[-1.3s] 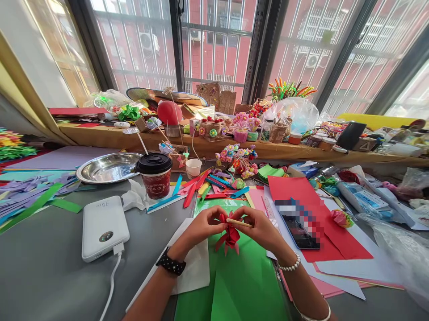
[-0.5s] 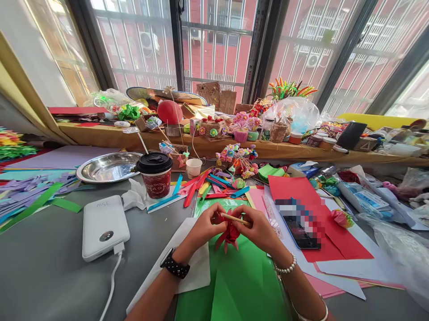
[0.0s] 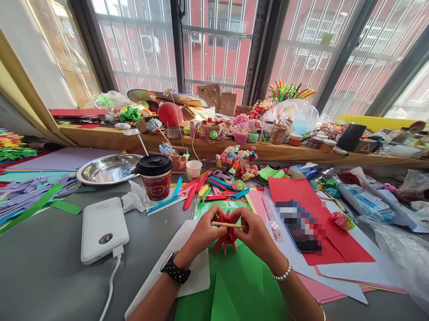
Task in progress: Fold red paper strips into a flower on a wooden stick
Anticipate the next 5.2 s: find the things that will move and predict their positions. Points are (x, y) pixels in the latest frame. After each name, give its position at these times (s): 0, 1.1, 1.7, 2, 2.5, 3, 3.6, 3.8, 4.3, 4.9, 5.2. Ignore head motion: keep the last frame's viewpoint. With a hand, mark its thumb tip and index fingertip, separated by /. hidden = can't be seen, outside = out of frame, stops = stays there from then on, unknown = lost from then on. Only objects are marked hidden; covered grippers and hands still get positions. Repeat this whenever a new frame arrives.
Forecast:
red paper flower: (227, 235) (227, 229) (231, 225) (231, 219) (231, 219) (230, 219) (229, 219) (229, 215) (229, 215) (230, 208) (231, 208)
wooden stick: (231, 226) (236, 220) (245, 213) (250, 210) (250, 213) (242, 219) (236, 221) (239, 219) (239, 240) (240, 220) (237, 217)
left hand: (228, 228)/(224, 222) (235, 224)/(232, 222) (236, 227)/(238, 213) (238, 232)/(237, 210) (238, 227)/(238, 213) (238, 227)/(238, 216) (238, 227)/(237, 214) (224, 211)/(230, 203) (220, 205)/(222, 200) (223, 213)/(224, 212) (222, 215)/(225, 214)
right hand: (236, 228)/(231, 222) (237, 220)/(232, 219) (239, 215)/(233, 211) (241, 211)/(239, 211) (243, 214)/(237, 209) (241, 217)/(237, 212) (241, 215)/(233, 211) (239, 210)/(231, 207) (239, 213)/(234, 217) (242, 209)/(238, 199) (235, 211)/(234, 210)

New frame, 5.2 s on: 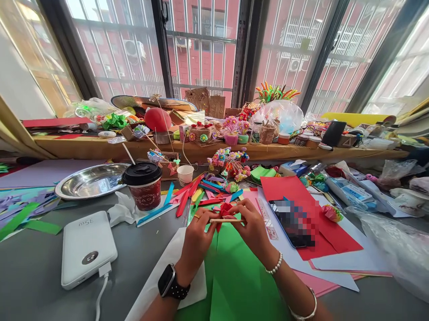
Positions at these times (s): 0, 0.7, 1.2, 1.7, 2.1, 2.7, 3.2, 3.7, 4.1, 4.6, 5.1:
wooden stick: (231, 221) (246, 205) (239, 218) (239, 227) (242, 224) (242, 212) (243, 210) (237, 229) (241, 224) (242, 219) (227, 219)
left hand: (216, 220)/(219, 219) (220, 225)/(227, 223) (221, 216)/(218, 214) (225, 222)/(221, 205) (225, 221)/(218, 211) (229, 224)/(223, 216) (230, 224)/(222, 217) (229, 227)/(222, 214) (227, 224)/(221, 217) (227, 226)/(223, 220) (226, 224)/(222, 223)
right hand: (229, 215)/(228, 214) (234, 209)/(232, 214) (234, 212)/(228, 213) (233, 218)/(228, 216) (232, 217)/(229, 217) (235, 212)/(232, 218) (236, 209)/(232, 213) (230, 220)/(226, 222) (230, 223)/(229, 220) (229, 220)/(228, 221) (237, 218)/(227, 223)

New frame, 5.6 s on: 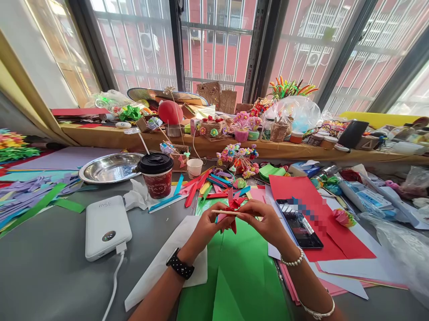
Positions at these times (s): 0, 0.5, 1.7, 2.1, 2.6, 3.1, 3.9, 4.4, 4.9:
red paper flower: (232, 209) (232, 212) (233, 218) (233, 220) (233, 222) (231, 218) (233, 221) (234, 224) (234, 215)
wooden stick: (233, 213) (235, 209) (259, 218) (258, 221) (259, 223) (259, 222) (258, 227) (258, 226) (244, 214)
left hand: (235, 217)/(230, 216) (236, 216)/(235, 212) (231, 215)/(232, 216) (230, 216)/(232, 220) (229, 216)/(233, 221) (229, 216)/(233, 218) (229, 219)/(236, 220) (231, 220)/(236, 220) (210, 194)/(226, 196)
right hand: (239, 216)/(236, 215) (238, 213)/(235, 210) (235, 215)/(233, 218) (233, 218)/(232, 221) (234, 217)/(231, 221) (234, 217)/(231, 219) (233, 218)/(237, 223) (233, 218)/(233, 224) (237, 210)/(235, 214)

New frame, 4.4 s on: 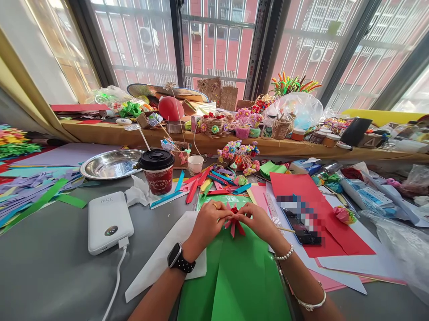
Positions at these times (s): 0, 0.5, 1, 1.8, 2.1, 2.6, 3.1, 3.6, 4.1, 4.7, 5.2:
red paper flower: (235, 220) (235, 211) (225, 217) (226, 212) (226, 211) (225, 207) (227, 211) (228, 209) stops
wooden stick: (259, 222) (245, 210) (239, 218) stops
left hand: (231, 217)/(236, 216) (211, 191)/(227, 193) (228, 207)/(226, 210) (224, 200)/(223, 209) (225, 200)/(228, 203) (224, 200)/(228, 194) (226, 201)/(230, 197) (226, 203)/(229, 196) (227, 203)/(230, 193) (228, 204)/(232, 191) (225, 203)/(228, 193)
right hand: (234, 215)/(234, 220) (238, 206)/(235, 210) (228, 216)/(226, 218) (227, 216)/(226, 218) (225, 216)/(227, 219) (226, 216)/(228, 218) (228, 215)/(231, 220) (227, 215)/(232, 220) (227, 216)/(233, 221) (227, 216)/(233, 221) (221, 224)/(230, 219)

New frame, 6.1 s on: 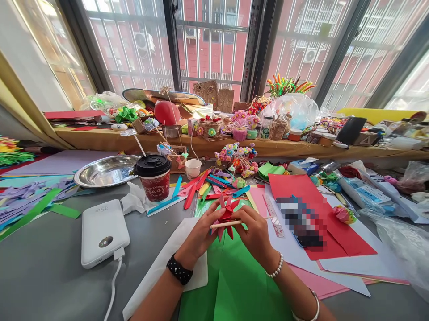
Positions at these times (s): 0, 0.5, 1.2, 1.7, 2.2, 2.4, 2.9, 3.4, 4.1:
red paper flower: (226, 216) (226, 215) (227, 215) (240, 208) (231, 212) (233, 218) (226, 212) (228, 218) (232, 225)
wooden stick: (231, 224) (239, 213) (240, 216) (253, 200) (253, 200) (241, 211) (244, 217) (240, 211) (243, 206)
left hand: (225, 210)/(227, 199) (222, 207)/(228, 199) (224, 209)/(232, 200) (242, 227)/(239, 210) (228, 210)/(227, 212) (230, 214)/(228, 216) (222, 212)/(227, 202) (226, 213)/(227, 200) (233, 217)/(230, 215)
right hand: (232, 218)/(229, 222) (224, 226)/(227, 201) (228, 220)/(227, 204) (237, 206)/(246, 206) (245, 204)/(243, 200) (240, 212)/(233, 207) (236, 218)/(229, 205) (239, 211)/(235, 209) (235, 214)/(238, 215)

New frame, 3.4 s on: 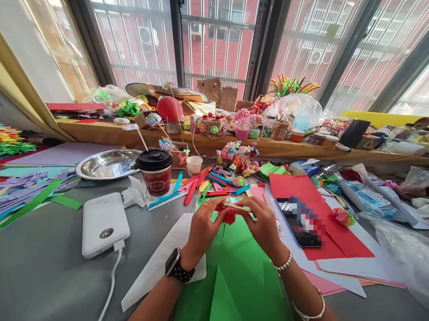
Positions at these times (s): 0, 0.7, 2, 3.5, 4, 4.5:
red paper flower: (228, 215) (232, 222) (233, 228) (233, 229) (230, 227) (231, 224)
wooden stick: (241, 209) (244, 204) (250, 208) (246, 211) (243, 216) (237, 225)
left hand: (226, 210)/(227, 198) (233, 214)/(231, 212) (231, 216)/(229, 213) (232, 219)/(231, 215) (228, 217)/(227, 215) (227, 214)/(225, 215)
right hand: (239, 209)/(236, 207) (235, 211)/(238, 213) (237, 216)/(240, 215) (235, 218)/(237, 218) (235, 218)/(235, 218) (234, 216)/(233, 219)

